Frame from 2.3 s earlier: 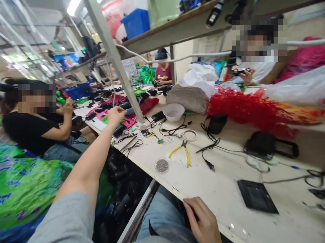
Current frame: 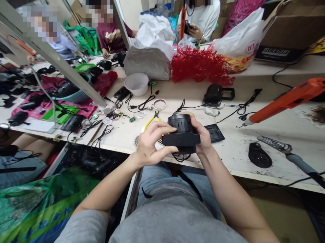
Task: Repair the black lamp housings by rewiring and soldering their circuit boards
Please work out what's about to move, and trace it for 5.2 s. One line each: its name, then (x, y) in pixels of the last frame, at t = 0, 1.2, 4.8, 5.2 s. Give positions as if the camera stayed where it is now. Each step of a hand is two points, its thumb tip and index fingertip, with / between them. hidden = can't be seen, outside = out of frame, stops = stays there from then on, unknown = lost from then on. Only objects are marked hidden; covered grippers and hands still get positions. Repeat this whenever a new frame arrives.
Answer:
black curved lamp housing cover: (180, 124) (181, 133) (179, 130) (182, 133)
orange electric screwdriver: (287, 100) (287, 100) (254, 112) (222, 118)
left hand: (178, 149)/(177, 132) (179, 118)/(175, 116) (184, 141)/(167, 119) (185, 143)/(179, 125)
right hand: (191, 115)/(182, 115) (193, 120)/(184, 120) (279, 116)/(250, 97) (247, 122)/(211, 105)

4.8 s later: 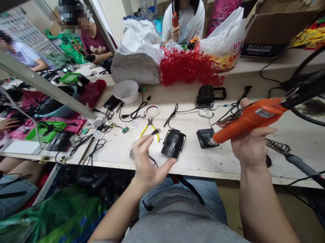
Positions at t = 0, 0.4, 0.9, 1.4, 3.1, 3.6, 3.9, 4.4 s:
black lamp housing body with circuit board and cord: (174, 145) (178, 143) (180, 148) (180, 148) (179, 150) (169, 158) (167, 159) (174, 152)
black curved lamp housing cover: (173, 142) (178, 141) (180, 146) (181, 145) (179, 147) (168, 155) (166, 157) (173, 149)
orange electric screwdriver: (250, 119) (218, 129) (230, 141) (229, 152) (215, 135) (165, 135) (164, 141) (212, 160)
left hand: (180, 154)/(160, 131) (182, 151)/(174, 132) (182, 155)/(180, 137) (184, 151)/(180, 138) (182, 158)/(173, 138) (176, 164)/(163, 146) (175, 163)/(164, 147) (176, 162)/(167, 147)
right hand: (277, 126)/(243, 102) (245, 134)/(204, 114) (250, 157)/(203, 128) (230, 158)/(195, 138) (230, 150)/(185, 121) (174, 142)/(155, 133) (172, 152)/(158, 137) (234, 188)/(180, 142)

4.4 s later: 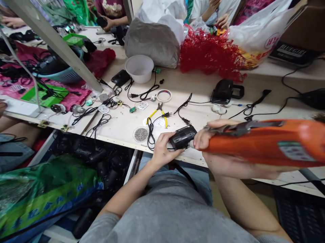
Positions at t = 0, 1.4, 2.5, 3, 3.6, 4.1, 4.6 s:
black lamp housing body with circuit board and cord: (183, 140) (186, 139) (182, 137) (184, 136) (182, 134) stops
black curved lamp housing cover: (182, 136) (185, 135) (182, 134) (185, 132) (196, 108) stops
orange electric screwdriver: (262, 142) (295, 105) stops
left hand: (182, 149)/(176, 133) (186, 146)/(176, 132) (175, 145)/(171, 129) (180, 145)/(171, 129) (186, 145)/(173, 128) (191, 141)/(175, 123) (191, 139)/(176, 122)

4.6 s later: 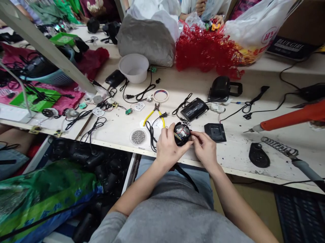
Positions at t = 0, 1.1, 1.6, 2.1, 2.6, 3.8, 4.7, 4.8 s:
left hand: (190, 140)/(174, 123) (184, 145)/(173, 133) (185, 144)/(174, 133) (184, 144)/(173, 134) (186, 145)/(174, 134) (185, 148)/(177, 127) (185, 155)/(179, 130) (178, 155)/(176, 131)
right hand: (193, 136)/(189, 133) (190, 137)/(186, 136) (186, 135)/(187, 136) (186, 134)/(187, 136) (187, 134)/(188, 136) (190, 135)/(188, 136) (195, 138)/(190, 136) (199, 145)/(192, 141)

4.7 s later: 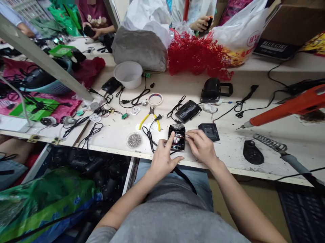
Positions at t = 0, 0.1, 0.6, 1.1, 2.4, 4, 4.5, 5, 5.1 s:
left hand: (180, 156)/(173, 132) (174, 157)/(170, 133) (177, 144)/(185, 135) (181, 144)/(183, 134) (181, 146)/(185, 135) unknown
right hand: (189, 139)/(184, 137) (192, 146)/(186, 142) (177, 157)/(174, 156) (190, 147)/(188, 145) (185, 146)/(189, 148) unknown

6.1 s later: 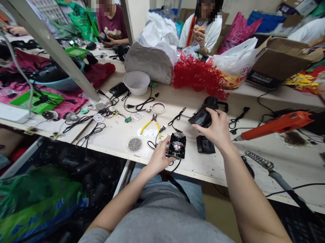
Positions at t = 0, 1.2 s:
black curved lamp housing cover: (201, 118) (179, 143)
right hand: (192, 125)/(205, 109) (175, 155)/(176, 135)

